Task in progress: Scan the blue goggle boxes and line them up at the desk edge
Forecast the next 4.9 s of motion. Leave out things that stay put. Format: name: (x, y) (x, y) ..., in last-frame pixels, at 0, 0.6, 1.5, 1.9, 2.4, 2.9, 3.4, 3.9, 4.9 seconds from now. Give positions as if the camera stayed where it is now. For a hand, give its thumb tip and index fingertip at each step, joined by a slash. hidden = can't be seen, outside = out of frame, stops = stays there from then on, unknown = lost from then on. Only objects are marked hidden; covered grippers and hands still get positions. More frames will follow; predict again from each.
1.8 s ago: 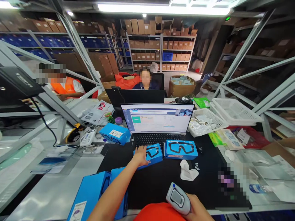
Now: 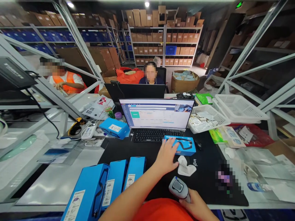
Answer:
blue goggle box: (181, 145) (176, 144) (162, 165) (164, 175) (165, 183) stops
white goggle box: hidden hidden (176, 145) (176, 145) (177, 145) (167, 142) (165, 155) (164, 163) (156, 171)
gray handheld barcode scanner: (179, 188) (181, 189) (184, 190) (192, 185) (193, 192) (202, 188) (199, 191) (204, 177) (210, 161)
left hand: (177, 164)/(178, 144) (176, 151)/(173, 135) (161, 166)/(152, 161) (162, 178)/(157, 173) (182, 146)/(179, 139) (164, 140)/(168, 142) (163, 153)/(163, 150) (161, 160)/(164, 161) (158, 182)/(146, 166)

